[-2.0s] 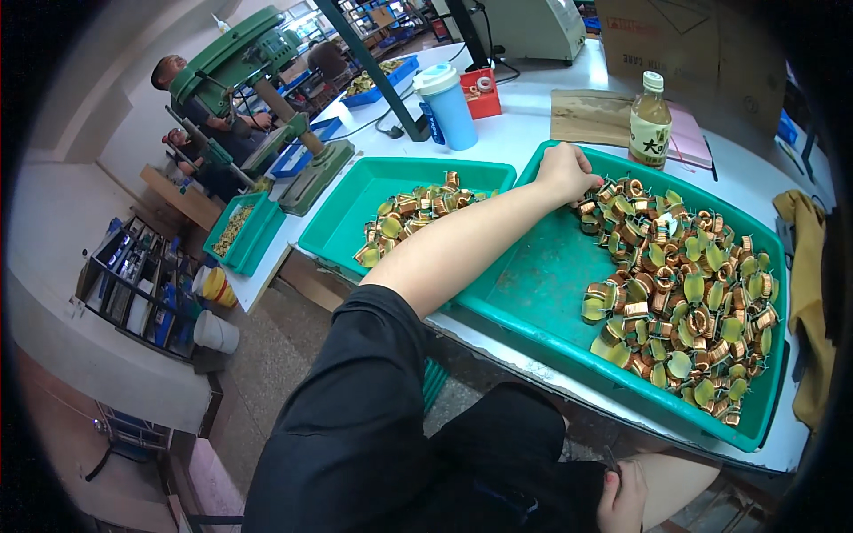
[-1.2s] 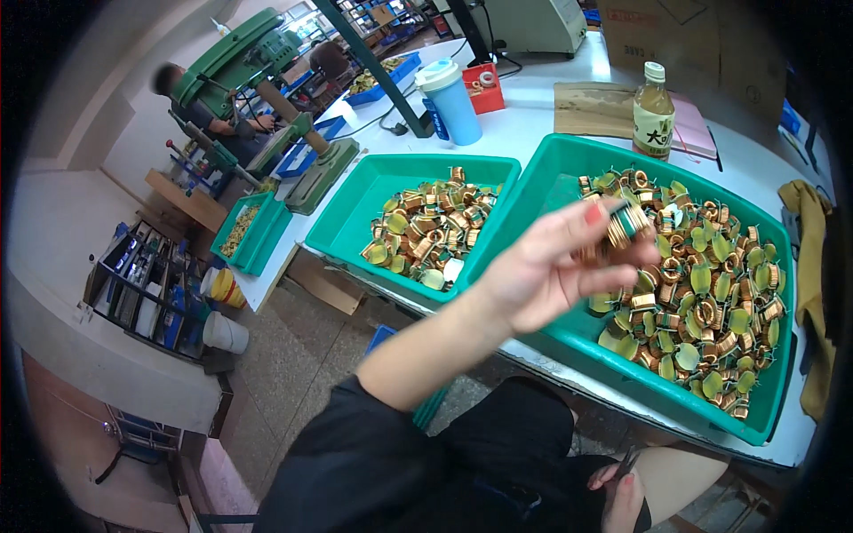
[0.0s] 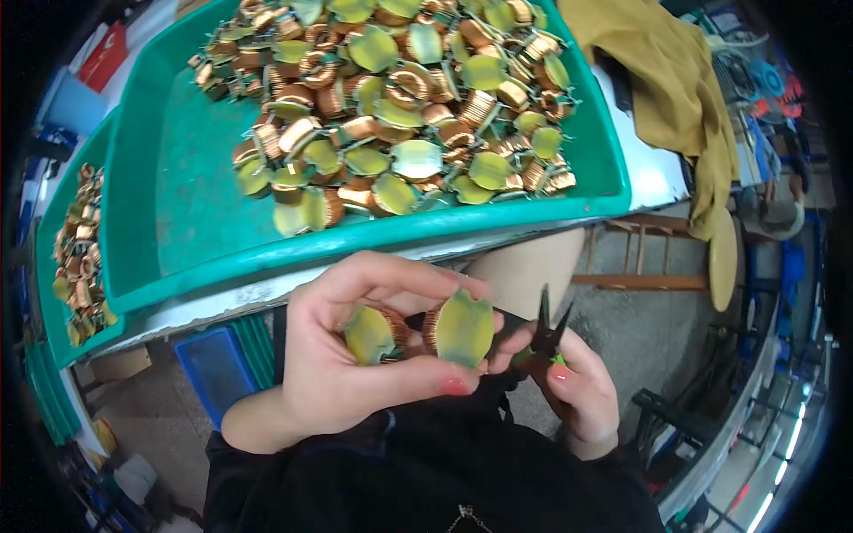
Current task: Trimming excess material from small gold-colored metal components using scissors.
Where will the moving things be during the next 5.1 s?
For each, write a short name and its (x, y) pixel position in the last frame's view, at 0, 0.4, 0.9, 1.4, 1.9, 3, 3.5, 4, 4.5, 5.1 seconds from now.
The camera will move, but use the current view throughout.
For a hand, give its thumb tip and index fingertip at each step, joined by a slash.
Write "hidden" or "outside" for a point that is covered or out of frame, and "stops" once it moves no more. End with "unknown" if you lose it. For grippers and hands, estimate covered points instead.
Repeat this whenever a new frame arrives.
copper coil with yellow base: (456, 329) (465, 333) (477, 346) (476, 344) (478, 340) (482, 324) (487, 341) (484, 330) (487, 298) (489, 317)
copper coil with yellow base: (375, 333) (386, 338) (396, 349) (396, 344) (399, 341) (415, 317) (419, 325) (421, 335) (422, 314) (425, 324)
small dark metal pliers: (544, 344) (521, 337) (519, 333) (516, 332) (514, 328) (523, 319) (521, 331) (520, 322) (525, 295) (525, 327)
left hand: (453, 404)/(455, 277) (460, 397)/(451, 304) (469, 403)/(475, 329) (471, 395)/(477, 328) (474, 389)/(478, 324) (462, 329)/(491, 293) (469, 346)/(497, 312) (492, 359)/(493, 301) (480, 338)/(480, 272) (486, 362)/(484, 290)
right hand: (543, 370)/(508, 344) (506, 353)/(516, 325) (500, 354)/(512, 332) (499, 350)/(511, 329) (494, 344)/(510, 326) (508, 328)/(518, 303) (495, 342)/(518, 316) (496, 337)/(518, 317) (514, 316)/(527, 302) (502, 341)/(513, 310)

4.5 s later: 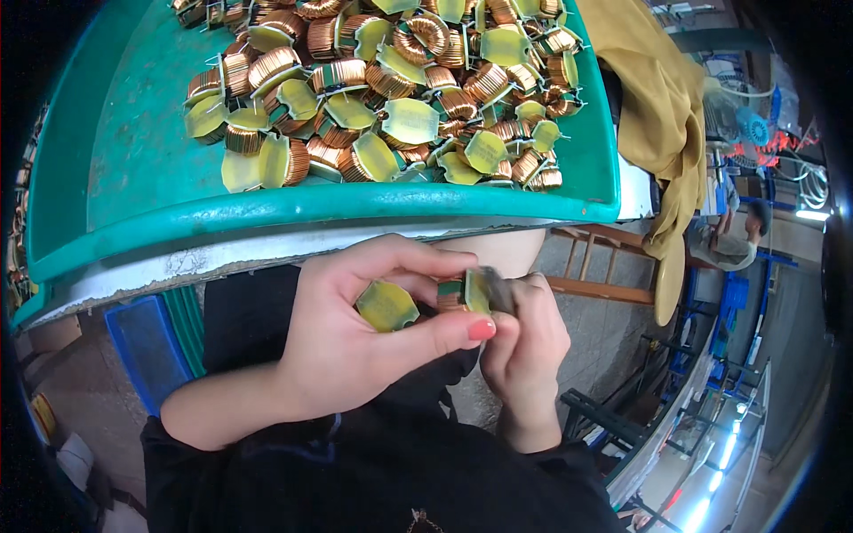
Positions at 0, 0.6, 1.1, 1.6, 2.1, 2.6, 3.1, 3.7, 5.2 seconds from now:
copper coil with yellow base: (464, 293) (465, 315) (473, 335) (475, 329) (474, 337) (479, 344) (465, 325) (464, 318) (475, 315)
copper coil with yellow base: (386, 305) (389, 318) (398, 344) (393, 329) (394, 328) (402, 327) (400, 333) (394, 328) (405, 322)
small dark metal pliers: (498, 293) (498, 329) (507, 349) (537, 322) (519, 327) (521, 328) (507, 307) (541, 309) (526, 288)
left hand: (450, 337)/(460, 264) (455, 364)/(465, 285) (470, 380)/(486, 311) (466, 374)/(485, 299) (466, 355)/(489, 320) (473, 348)/(494, 327) (471, 377)/(467, 285) (482, 366)/(468, 278) (476, 376)/(463, 297)
right hand: (487, 315)/(498, 301) (475, 343)/(484, 308) (469, 358)/(496, 327) (525, 337)/(516, 310) (500, 337)/(501, 310) (495, 334)/(506, 316) (482, 320)/(498, 308) (507, 317)/(506, 302) (493, 307)/(494, 301)

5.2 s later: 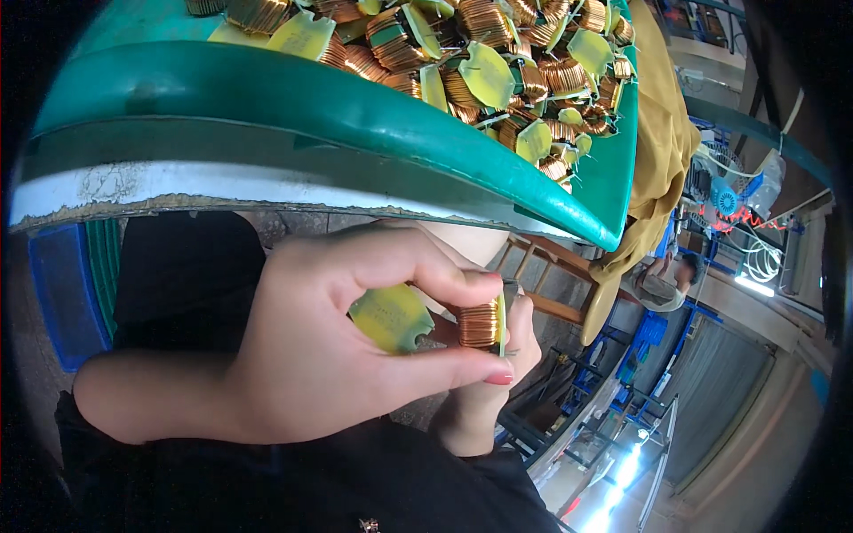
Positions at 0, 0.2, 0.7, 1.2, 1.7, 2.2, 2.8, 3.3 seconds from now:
copper coil with yellow base: (482, 324) (495, 340) (485, 348) (486, 357) (480, 363) (493, 390) (512, 411) (511, 416)
copper coil with yellow base: (392, 317) (402, 328) (391, 336) (388, 344) (380, 348) (388, 387) (404, 414) hidden
small dark metal pliers: (510, 296) (541, 337) (509, 386) (506, 386) (503, 386) (516, 404) (551, 402) (529, 358)
left hand: (466, 391)/(479, 302) (468, 403)/(489, 312) (459, 413)/(485, 329) (457, 418)/(490, 334) (452, 420)/(477, 341) (473, 431)/(490, 372) (485, 432)/(504, 391) (476, 433)/(505, 396)
right hand: (479, 311)/(466, 301) (531, 341)/(483, 314) (486, 381)/(466, 327) unknown

